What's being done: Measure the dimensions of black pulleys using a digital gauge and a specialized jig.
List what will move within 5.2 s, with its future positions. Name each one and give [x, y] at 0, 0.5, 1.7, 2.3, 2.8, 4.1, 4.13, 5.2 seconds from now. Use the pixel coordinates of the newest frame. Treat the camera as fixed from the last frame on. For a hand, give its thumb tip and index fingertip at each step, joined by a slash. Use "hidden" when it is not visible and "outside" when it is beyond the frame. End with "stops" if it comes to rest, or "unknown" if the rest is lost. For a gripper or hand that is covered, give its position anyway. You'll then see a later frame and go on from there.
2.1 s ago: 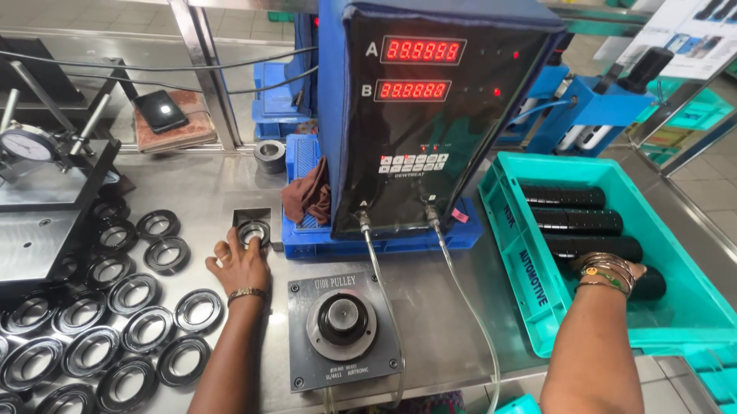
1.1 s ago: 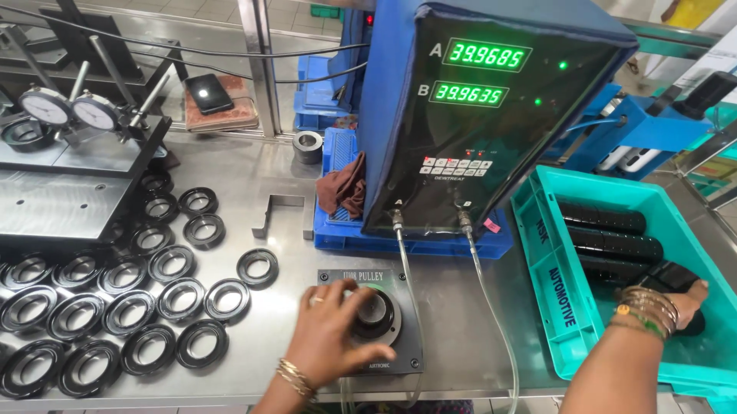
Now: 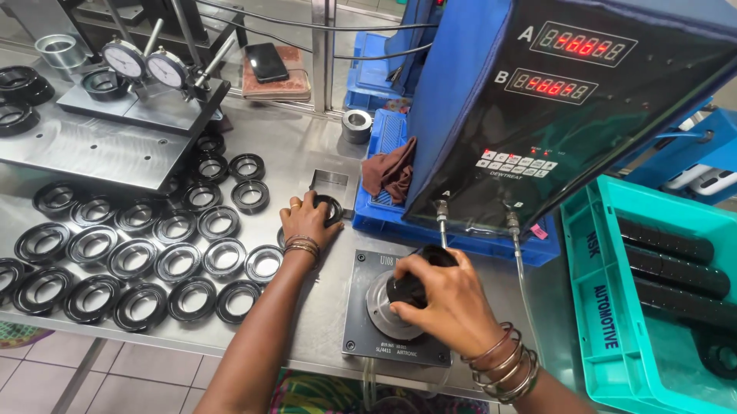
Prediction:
black pulley: [286, 238] [286, 238] [286, 238] [286, 238] [286, 238] [219, 248] [211, 246] hidden
black pulley: [325, 210] [326, 199] [304, 275] [304, 275] [304, 275] [229, 283] [222, 282] [176, 248]
black pulley: [265, 265] [265, 265] [265, 265] [265, 265] [265, 265] [141, 262] [133, 262] hidden
black pulley: [238, 301] [238, 301] [238, 301] [238, 301] [238, 301] [131, 318] [123, 316] hidden
black pulley: [225, 258] [225, 258] [225, 258] [177, 247] [111, 252] hidden hidden hidden
black pulley: [191, 299] [191, 299] [201, 300] [154, 290] [60, 284] hidden hidden hidden
black pulley: [177, 263] [177, 263] [135, 256] [75, 254] hidden hidden hidden hidden
black pulley: [219, 223] [219, 223] [219, 223] [219, 223] [219, 223] [179, 234] [172, 233] hidden
black pulley: [405, 292] [387, 293] [373, 304] [365, 302] [378, 302] [378, 303] [378, 303] [414, 252]
black pulley: [421, 274] [401, 278] [397, 286] [394, 286] [404, 287] [402, 288] [400, 288] [460, 271]
black pulley: [431, 265] [408, 270] [418, 274] [423, 277] [433, 278] [424, 279] [421, 280] [466, 277]
black pulley: [438, 259] [411, 266] [422, 270] [427, 272] [436, 274] [428, 275] [426, 276] [481, 282]
left hand: [343, 228]/[327, 213] [338, 217]/[323, 204] [212, 252]/[189, 229] [163, 246]/[159, 219] [180, 238]/[161, 226] [220, 274]/[208, 248] [212, 273]/[200, 247] [418, 289]/[390, 258]
right hand: [395, 307]/[402, 276] [385, 311]/[376, 287] [382, 311]/[379, 284] [385, 312]/[385, 284] [391, 313]/[392, 283] [385, 312]/[384, 284] [384, 312]/[383, 284] [448, 281]/[464, 268]

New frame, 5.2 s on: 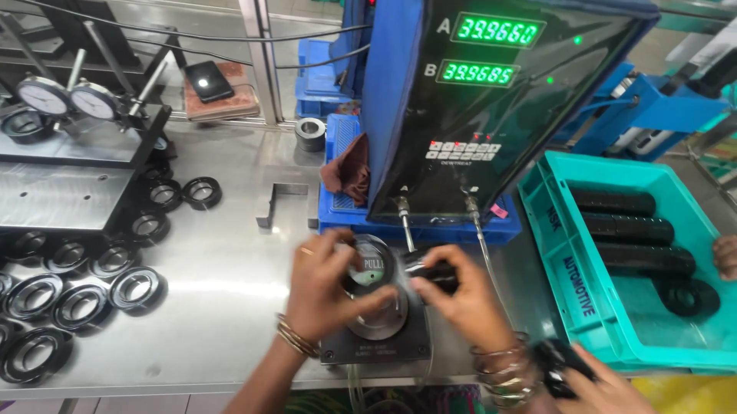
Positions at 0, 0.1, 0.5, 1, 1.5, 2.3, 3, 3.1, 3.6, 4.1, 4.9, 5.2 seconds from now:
black pulley: [366, 262] [328, 245] [233, 276] [193, 272] stops
black pulley: [419, 271] [397, 279] [369, 298] [375, 302] [378, 304] [284, 256] [271, 257] [249, 278] [219, 307] stops
black pulley: [433, 274] [403, 268] [376, 292] [435, 271] [443, 269] [366, 298] [368, 305] [368, 305] [372, 304] [340, 246] [284, 213] [283, 224]
black pulley: [447, 276] [407, 261] [381, 287] [455, 266] [462, 264] [377, 285] [442, 274] [449, 272] [454, 273] [393, 289] [371, 302] [371, 302]
black pulley: [553, 370] [553, 370] [553, 370] [553, 370] [553, 370] [553, 370] [553, 370] [553, 370] [553, 370] [553, 370] [445, 317] [452, 317]
black pulley: [567, 363] [567, 363] [567, 363] [567, 363] [567, 363] [567, 363] [567, 363] [567, 363] [567, 363] [567, 363] [449, 310] [457, 309]
left hand: [387, 294]/[354, 267] [349, 267]/[312, 262] [256, 285]/[230, 282] [402, 334]/[385, 272] [394, 348]/[382, 278] [309, 266]/[281, 260] [289, 265]/[270, 256] [280, 278]/[264, 266] [395, 333]/[379, 275] [370, 268]/[338, 244] [299, 232]/[292, 220] [288, 249]/[279, 232]
right hand: [416, 281]/[429, 265] [385, 291]/[396, 272] [365, 316]/[344, 302] [433, 272]/[442, 250] [454, 269]/[458, 251] [354, 325]/[344, 305] [420, 280]/[433, 260] [427, 273]/[442, 259] [432, 273]/[456, 272] [375, 297]/[398, 287] [443, 337]/[443, 299] [439, 333]/[435, 298]

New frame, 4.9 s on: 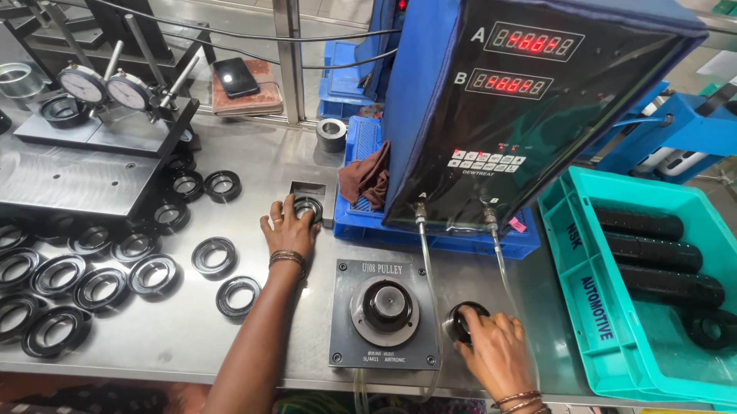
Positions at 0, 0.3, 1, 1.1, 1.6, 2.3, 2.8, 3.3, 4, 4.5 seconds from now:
black pulley: [214, 256] [214, 256] [191, 250] [179, 239] stops
black pulley: [238, 297] [238, 297] [197, 301] stops
black pulley: [305, 210] [304, 222] [234, 254] [218, 253] [209, 258] stops
black pulley: [387, 305] [387, 305] [387, 305] [387, 305] [394, 309] [300, 236] [304, 221] [262, 254] [262, 254] [218, 225]
black pulley: [463, 327] [468, 328] [493, 312] [490, 311] [462, 302] [383, 308] [388, 297] [393, 305] [385, 306] [385, 306]
black pulley: [469, 321] [474, 321] [504, 307] [501, 305] [477, 297] [390, 296] [467, 271] [482, 271] [488, 280] [491, 293]
left hand: [318, 230]/[312, 218] [307, 246]/[299, 230] [246, 271]/[234, 257] [261, 264]/[237, 248] [417, 335]/[400, 286] [321, 254]/[305, 244] [319, 231]/[305, 223] [411, 333]/[404, 282] [334, 270]/[310, 234] [284, 253]/[266, 238]
right hand: [458, 346]/[459, 308] [453, 342]/[452, 306] [508, 308]/[515, 294] [506, 307]/[514, 292] [471, 305]/[484, 285] [381, 333]/[375, 309] [493, 274]/[489, 255] [510, 298]/[521, 268] [515, 282]/[519, 260] [515, 285]/[515, 272]

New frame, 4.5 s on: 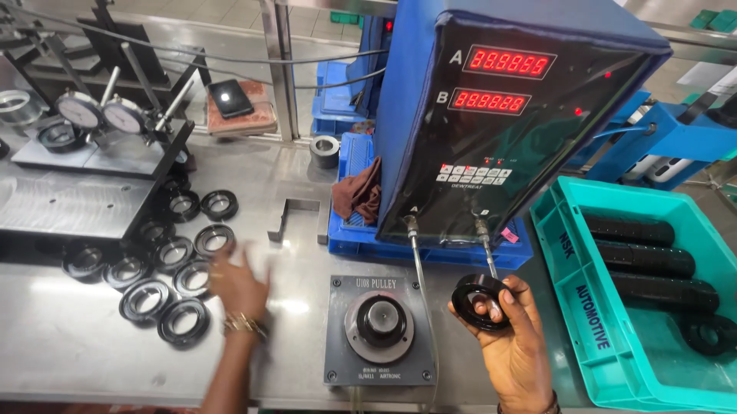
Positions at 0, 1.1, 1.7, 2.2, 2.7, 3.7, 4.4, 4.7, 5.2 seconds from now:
black pulley: [380, 320] [390, 319] [367, 275] [311, 274] [190, 294] stops
black pulley: [484, 304] [484, 315] [379, 315] [383, 320] [384, 327] [380, 326] [213, 290] stops
black pulley: hidden hidden hidden hidden hidden [723, 291] [376, 322] [378, 315] [382, 325]
black pulley: hidden hidden hidden hidden hidden [729, 275] [386, 309] [401, 317] [498, 301]
left hand: [280, 268]/[263, 253] [406, 355]/[395, 293] [342, 273]/[373, 246] [325, 285]/[304, 269] [336, 316]/[316, 287] [400, 352]/[383, 304] [251, 290]/[231, 285] [388, 319]/[374, 286] [359, 348]/[353, 284]
right hand: [506, 295]/[506, 283] [493, 312]/[501, 307] [354, 335]/[363, 318] [387, 333]/[397, 304] outside outside [366, 349]/[358, 328] [386, 331]/[395, 302] [527, 280]/[524, 288]

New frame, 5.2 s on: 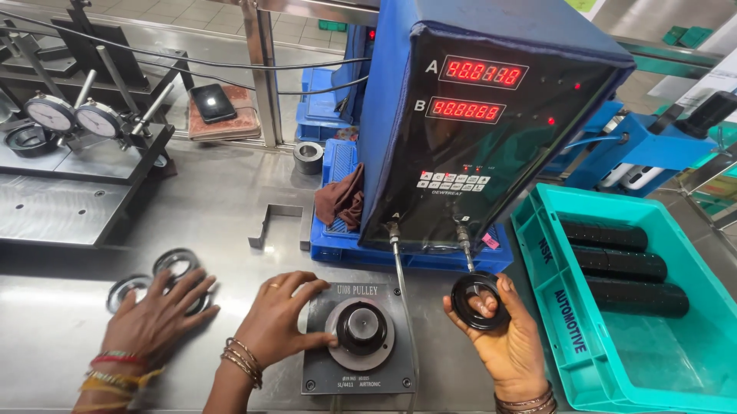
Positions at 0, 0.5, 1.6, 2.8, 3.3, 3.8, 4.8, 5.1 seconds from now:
black pulley: [360, 328] [364, 328] [283, 230] [96, 287] stops
black pulley: [479, 302] [464, 305] [367, 325] [370, 330] [275, 266] [283, 229] [166, 293] [166, 293]
black pulley: hidden hidden hidden hidden [647, 283] [370, 319] [363, 324] [363, 325]
black pulley: hidden hidden hidden hidden [656, 290] [383, 308] [436, 293] [436, 300]
black pulley: hidden hidden hidden hidden [666, 298] [393, 297] [451, 287] [450, 293]
left hand: [339, 352]/[333, 287] [384, 362]/[369, 301] [297, 249]/[291, 239] [386, 365]/[379, 307] [299, 275]/[272, 270] [292, 249]/[282, 240] [379, 360]/[364, 292] [373, 368]/[359, 295]
right hand: [504, 281]/[501, 288] [471, 294]/[478, 288] [571, 261]/[580, 253] [591, 313]/[588, 299] [670, 291]/[671, 287] [375, 340]/[385, 314] [443, 292]/[451, 275] [447, 296]/[453, 282]

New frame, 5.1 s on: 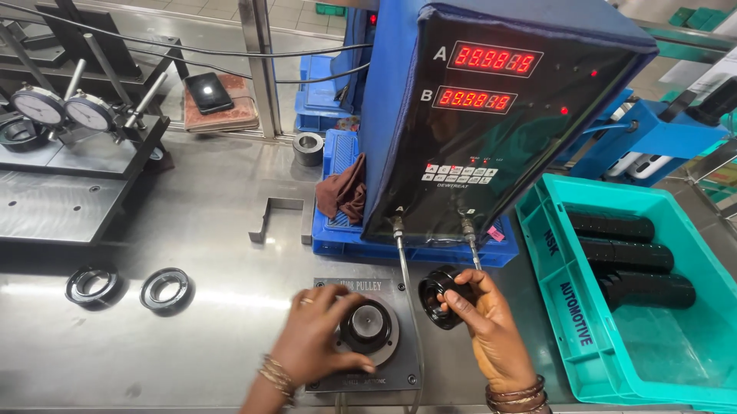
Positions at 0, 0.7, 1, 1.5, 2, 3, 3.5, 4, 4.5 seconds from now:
black pulley: [365, 325] [290, 264] [281, 272] [391, 324] [397, 310] [388, 314] [362, 321] [363, 327] [363, 327]
black pulley: [440, 299] [365, 316] [355, 330] [371, 341] [371, 341] [321, 283] [279, 261] [282, 225] [232, 278]
black pulley: [455, 292] [371, 303] [358, 315] [414, 297] [426, 298] [420, 305] [390, 320] [439, 303] [469, 314]
left hand: [376, 369]/[361, 294] [315, 274]/[282, 280] [303, 280]/[273, 293] [392, 325]/[387, 285] [384, 306]/[387, 296] [351, 305]/[316, 282] [303, 273]/[284, 262] [294, 238]/[285, 229] [257, 283]/[236, 280]
right hand: [451, 296]/[458, 281] [354, 343]/[357, 326] [344, 358]/[344, 338] [405, 345]/[398, 316] [404, 323]/[412, 300] [401, 333]/[406, 309] [376, 351]/[366, 335] [419, 322]/[422, 311] [472, 305]/[478, 290]

